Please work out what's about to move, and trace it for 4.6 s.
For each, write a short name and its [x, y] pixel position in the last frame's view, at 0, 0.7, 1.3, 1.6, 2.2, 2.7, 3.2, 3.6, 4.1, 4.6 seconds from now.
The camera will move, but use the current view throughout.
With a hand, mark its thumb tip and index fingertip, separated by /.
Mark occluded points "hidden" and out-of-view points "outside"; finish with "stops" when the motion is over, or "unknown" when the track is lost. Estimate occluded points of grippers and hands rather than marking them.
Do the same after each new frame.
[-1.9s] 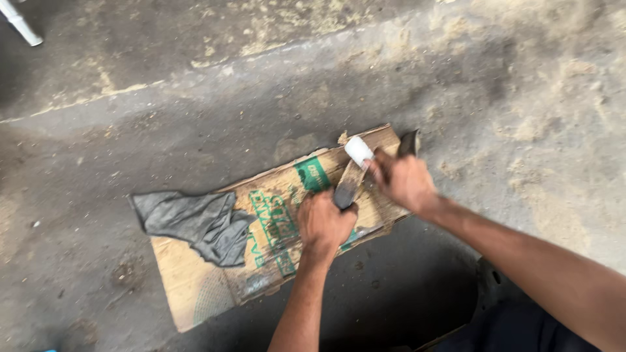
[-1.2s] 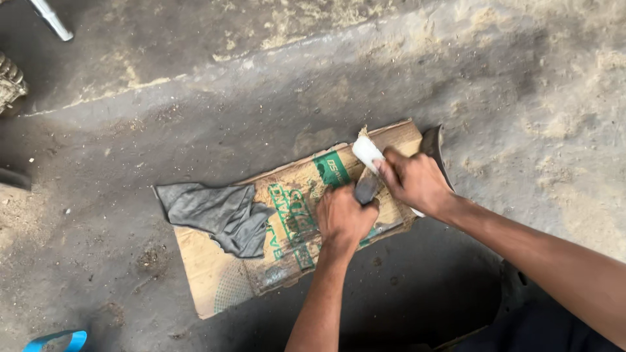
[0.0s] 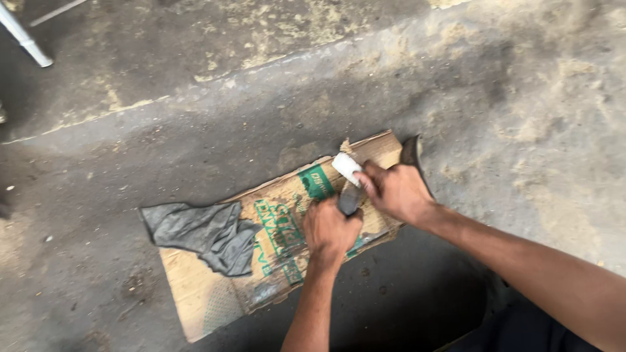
flat metal blade: [357, 176] [363, 164] [357, 174] [362, 170] [362, 170] [369, 165] [364, 160] [373, 163] [359, 178] [367, 164]
right hand: [367, 158]/[377, 165] [368, 164]/[374, 169] [358, 176]/[365, 174] [364, 172]/[374, 176] [366, 173]/[373, 170] [368, 167]/[380, 166] [363, 163]/[375, 159] [374, 168]/[384, 169] [364, 184]/[366, 171] [364, 168]/[376, 163]

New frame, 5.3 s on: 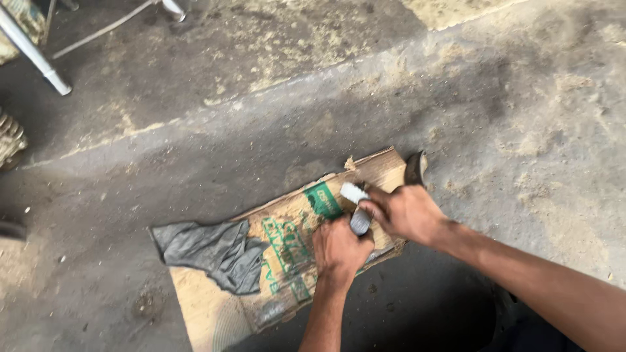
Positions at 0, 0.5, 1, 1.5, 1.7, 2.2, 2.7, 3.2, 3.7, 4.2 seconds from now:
curved metal brake shoe: [362, 217] [363, 211] [364, 214] [362, 216] [362, 212] [365, 210] [362, 214] [365, 210] stops
flat metal blade: [364, 199] [368, 187] [360, 184] [359, 193] [363, 188] [370, 180] [366, 194] [372, 181] [372, 183] [395, 174]
right hand: [369, 184]/[378, 178] [372, 194]/[378, 183] [360, 188]/[372, 182] [361, 199]/[370, 194] [366, 195]/[374, 187] [366, 183]/[379, 179] [368, 199]/[373, 192] [370, 184]/[382, 181] [373, 190]/[380, 179] [390, 173]/[398, 171]

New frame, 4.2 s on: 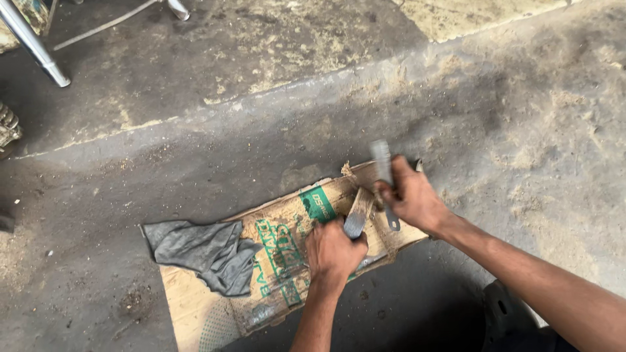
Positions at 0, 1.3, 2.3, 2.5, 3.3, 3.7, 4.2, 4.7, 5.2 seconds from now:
curved metal brake shoe: [359, 213] [327, 227] [338, 245] [336, 242] [341, 221] [347, 226] [354, 234] [360, 235] [356, 222]
flat metal blade: [385, 182] [355, 218] [357, 219] [358, 219] [365, 254] [359, 227] [350, 229] [352, 219] [352, 228]
left hand: [358, 239]/[350, 236] [337, 253]/[290, 212] [348, 280]/[329, 241] [349, 261]/[317, 227] [353, 237]/[328, 233] [355, 256]/[331, 233] [362, 255]/[346, 240] [376, 249]/[347, 234] [372, 238]/[351, 226]
right hand: [381, 181]/[389, 179] [361, 237]/[357, 207] [364, 242]/[356, 205] [363, 241]/[356, 203] [385, 247]/[372, 234] [377, 236]/[375, 230] [359, 232]/[351, 217] [363, 224]/[354, 208] [368, 233]/[356, 217]

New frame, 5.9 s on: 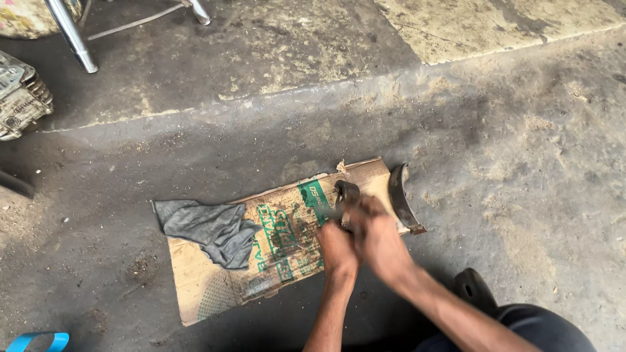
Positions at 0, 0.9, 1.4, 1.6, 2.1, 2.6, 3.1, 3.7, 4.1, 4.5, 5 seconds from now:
curved metal brake shoe: [347, 198] [345, 201] [346, 206] [350, 213] [351, 213] [346, 212] [354, 215] [338, 219] stops
flat metal blade: [343, 211] [337, 212] [347, 208] [348, 192] [348, 193] [345, 199] [365, 191] [351, 200] [340, 211] [341, 212] [339, 205]
left hand: [357, 222]/[350, 219] [356, 221]/[352, 224] [359, 223]/[351, 215] [356, 227]/[351, 221] [359, 224]/[354, 225] [354, 226]/[352, 225] [365, 233]/[344, 221] [345, 239]/[332, 226] [349, 236]/[332, 230] [348, 227]/[335, 231] [348, 237]/[338, 237]
right hand: [356, 221]/[343, 204] [363, 226]/[343, 203] [369, 222]/[346, 200] [367, 212]/[351, 189] [363, 215]/[351, 191] [366, 218]/[350, 193] [378, 198]/[370, 184] [358, 209]/[353, 196] [350, 221]/[355, 203] [353, 225]/[346, 204] [359, 213]/[351, 202]

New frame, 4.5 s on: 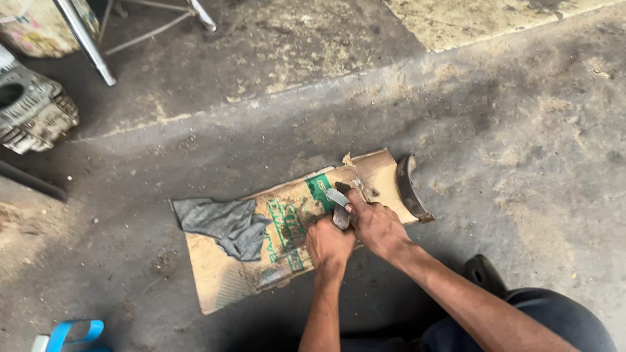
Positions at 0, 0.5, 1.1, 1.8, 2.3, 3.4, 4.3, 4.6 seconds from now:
curved metal brake shoe: [341, 212] [343, 211] [340, 209] [342, 205] [355, 221] [352, 213] stops
flat metal blade: [344, 201] [343, 195] [345, 192] [342, 210] [342, 193] [346, 183] [346, 181] [353, 191]
left hand: [351, 216]/[340, 220] [352, 226]/[342, 226] [346, 227]/[338, 222] [345, 221]/[339, 222] [359, 231]/[354, 224] [363, 232]/[349, 224] [365, 226]/[353, 223] [370, 225]/[348, 220]
right hand: [356, 214]/[350, 194] [362, 202]/[355, 191] [357, 194]/[357, 180] [357, 224]/[350, 203] [342, 197]/[343, 188] [349, 189]/[352, 175] [349, 189]/[352, 172] [351, 194]/[357, 175]

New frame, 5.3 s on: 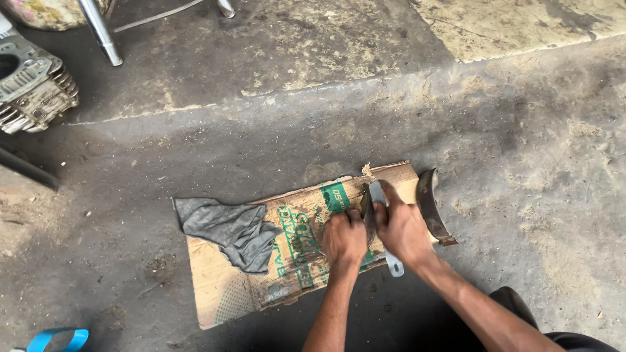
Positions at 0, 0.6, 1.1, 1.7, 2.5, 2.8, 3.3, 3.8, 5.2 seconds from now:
flat metal blade: [382, 212] [382, 220] [399, 191] [387, 197] [383, 205] [388, 202] [383, 209] [380, 218] [382, 209]
left hand: [350, 208]/[360, 229] [366, 216]/[361, 233] [350, 212]/[358, 221] [360, 216]/[365, 231] [362, 215]/[368, 231] [361, 217]/[367, 231] [362, 218]/[368, 230] [363, 211]/[368, 228] [361, 213]/[364, 229]
right hand: [379, 204]/[384, 179] [378, 209]/[384, 185] [395, 197]/[406, 174] [386, 194]/[390, 171] [381, 199]/[387, 174] [387, 195]/[392, 171] [382, 205]/[389, 180] [379, 217]/[387, 187] [379, 209]/[393, 180]

